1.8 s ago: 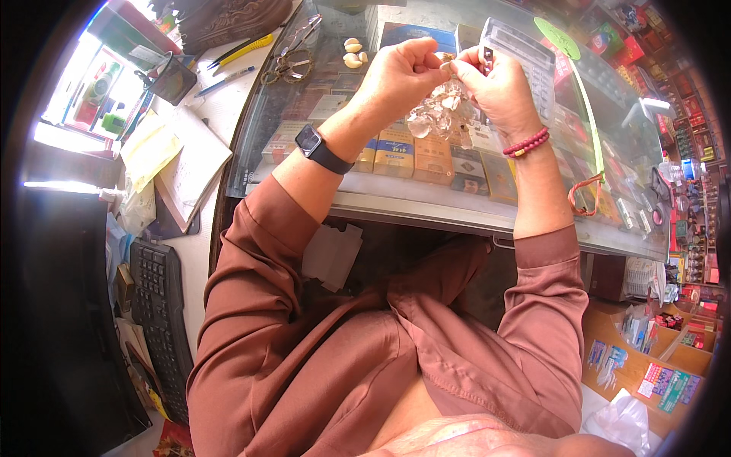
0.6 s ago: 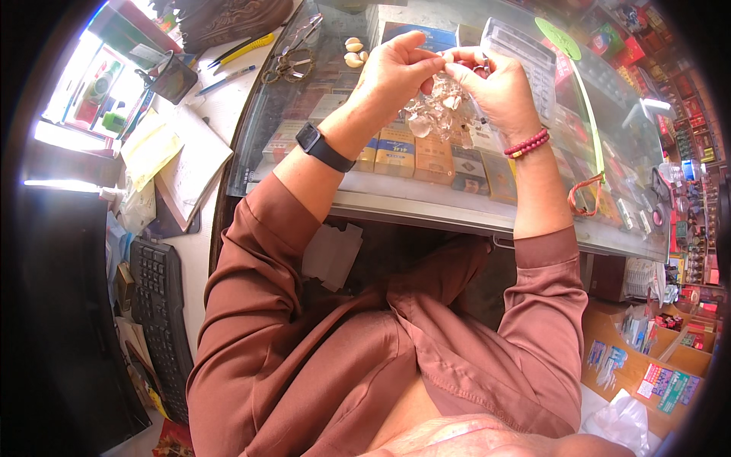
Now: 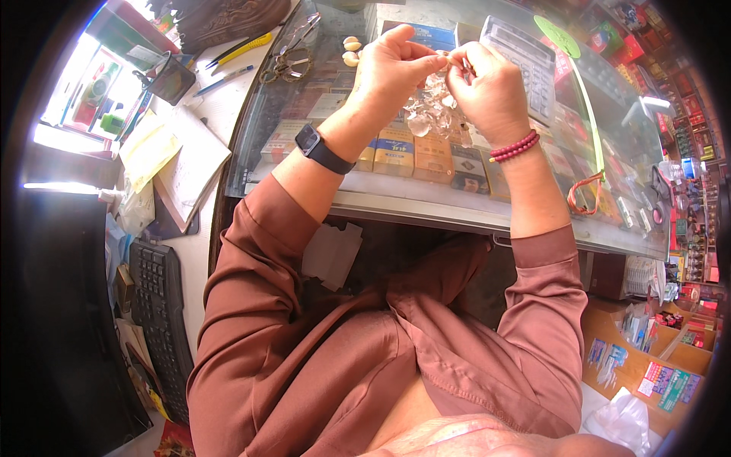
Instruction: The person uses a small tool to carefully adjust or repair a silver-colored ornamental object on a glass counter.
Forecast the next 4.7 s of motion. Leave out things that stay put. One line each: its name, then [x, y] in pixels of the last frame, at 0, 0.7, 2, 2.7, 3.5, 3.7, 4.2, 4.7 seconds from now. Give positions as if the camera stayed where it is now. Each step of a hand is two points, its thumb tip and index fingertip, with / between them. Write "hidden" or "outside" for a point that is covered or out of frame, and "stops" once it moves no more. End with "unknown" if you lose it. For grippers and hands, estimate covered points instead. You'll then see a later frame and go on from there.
small metal knife: [468, 71] [473, 68] [487, 61] [484, 62] [476, 65] [477, 67] [473, 67] [473, 71]
left hand: [446, 58]/[428, 55] [434, 59]/[428, 49] [445, 60]/[435, 62] [440, 62]/[434, 63] [437, 53]/[435, 60] [389, 43]/[374, 47] [420, 73]/[404, 63] [431, 62]/[419, 64]

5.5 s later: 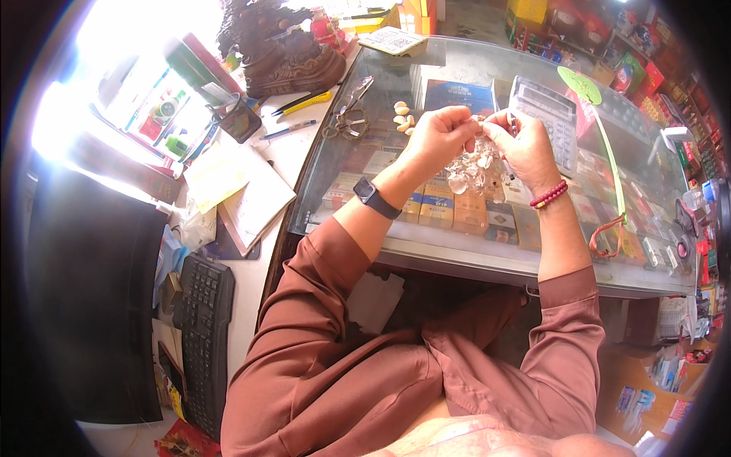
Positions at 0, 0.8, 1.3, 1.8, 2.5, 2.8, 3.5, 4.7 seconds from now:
left hand: [477, 124]/[478, 132] [481, 127]/[482, 134] [477, 123]/[475, 122] [483, 127]/[475, 125] [465, 112]/[451, 116] [472, 124]/[463, 123] [475, 136]/[469, 125] [465, 113]/[442, 111]

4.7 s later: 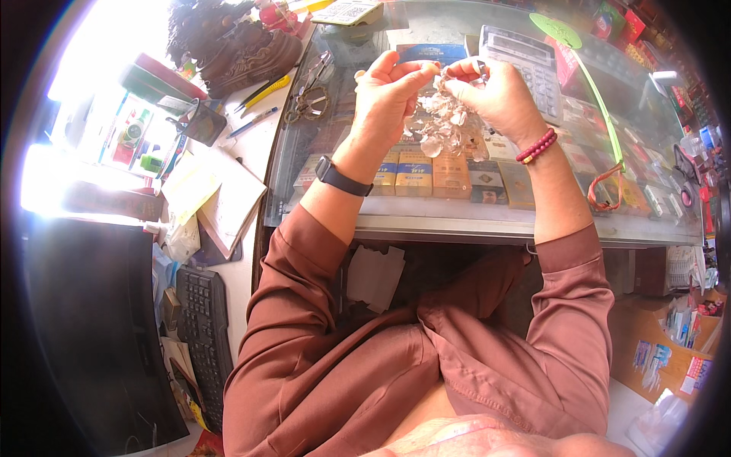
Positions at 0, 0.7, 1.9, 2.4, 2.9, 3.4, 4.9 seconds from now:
small metal knife: [483, 73] [480, 74] [490, 70] [494, 68] [472, 81] [477, 79] [467, 86]
left hand: [427, 71]/[401, 72] [442, 80]/[427, 81] [442, 78]/[435, 78] [431, 73]/[410, 79] [436, 78]/[426, 83] [431, 76]/[425, 81] [429, 74]/[424, 77]

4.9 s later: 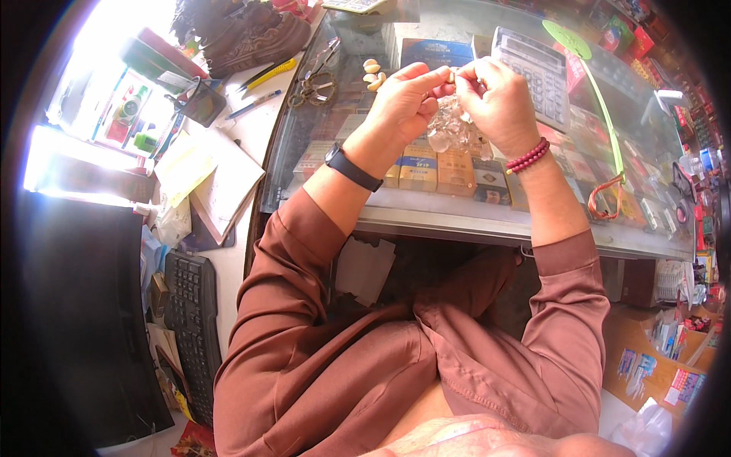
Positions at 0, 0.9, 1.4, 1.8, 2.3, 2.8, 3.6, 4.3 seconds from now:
small metal knife: [481, 85] [492, 77] [495, 76] [495, 77] [500, 77] [503, 75] [484, 82] [489, 80]
garlic clove: [451, 75] [457, 74] [456, 80] [459, 82] [463, 86] [460, 79] [454, 77] [455, 73]
left hand: [443, 69]/[438, 71] [447, 73]/[433, 73] [458, 80]/[451, 82] [460, 83]/[453, 85] [466, 90]/[454, 89] [453, 77]/[441, 80] [451, 73]/[432, 77] [451, 72]/[431, 69]

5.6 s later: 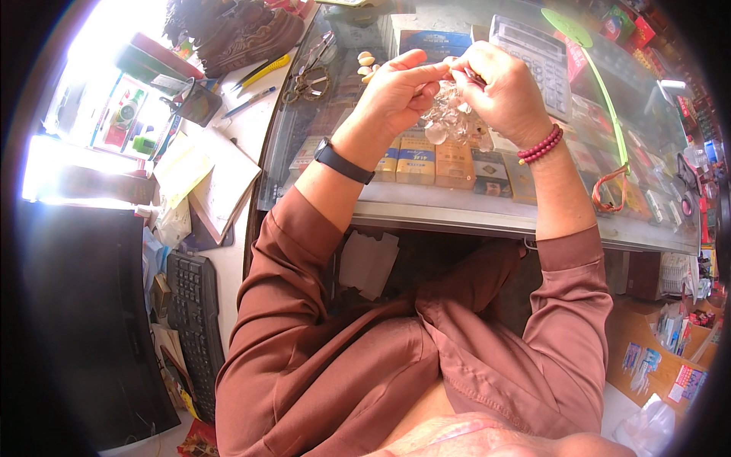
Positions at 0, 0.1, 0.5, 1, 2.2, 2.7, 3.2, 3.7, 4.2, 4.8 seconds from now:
small metal knife: [474, 78] [472, 80] [482, 70] [480, 76] [504, 64] [498, 70] [477, 63] [471, 64] [480, 62] [493, 55]
garlic clove: [449, 69] [448, 69] [451, 67] [445, 66] [448, 65] [444, 64] [435, 57] [432, 53] [434, 55] [443, 60]
left hand: [441, 64]/[428, 64] [440, 65]/[428, 67] [441, 64]/[435, 65] [435, 62]/[434, 62] [440, 64]/[442, 66] [435, 61]/[440, 65] [425, 53]/[427, 57] [422, 50]/[421, 52] [427, 52]/[416, 54] [430, 54]/[424, 55]
right hand: [461, 73]/[463, 69] [459, 76]/[462, 71] [465, 67]/[468, 66] [459, 70]/[460, 68] [472, 54]/[477, 58] [521, 31]/[487, 49] [457, 67]/[461, 56] [459, 69]/[456, 54] [461, 66]/[457, 52] [471, 57]/[469, 46]

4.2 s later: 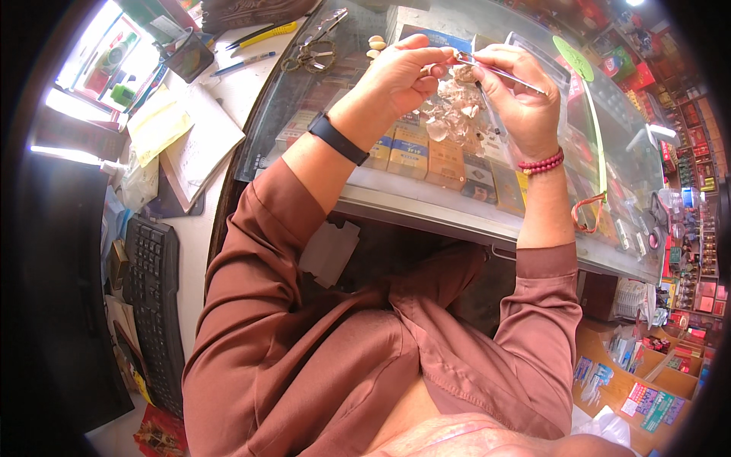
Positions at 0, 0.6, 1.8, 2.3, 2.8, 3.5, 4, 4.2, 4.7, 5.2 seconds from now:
small metal knife: [500, 73] [514, 70] [511, 74] [519, 71] [516, 73] [522, 70] [500, 63] [488, 74] [471, 72] [457, 87]
garlic clove: [453, 55] [460, 62] [465, 64] [462, 65] [464, 67] [470, 69] [411, 60] [392, 58] [352, 58] [352, 58]
left hand: [448, 51]/[436, 50] [450, 53]/[444, 53] [454, 59]/[447, 56] [453, 58]/[445, 55] [457, 60]/[451, 60] [463, 64]/[456, 54] [417, 54]/[407, 35] [384, 48]/[371, 32] [434, 22]/[427, 41] [443, 33]/[453, 50]
right hand: [480, 72]/[481, 59] [492, 66]/[494, 56] [486, 73]/[484, 61] [494, 69]/[494, 55] [490, 72]/[489, 57] [506, 62]/[501, 63] [492, 64]/[483, 70] [480, 69]/[478, 70] [459, 78]/[457, 72] [450, 83]/[454, 75]

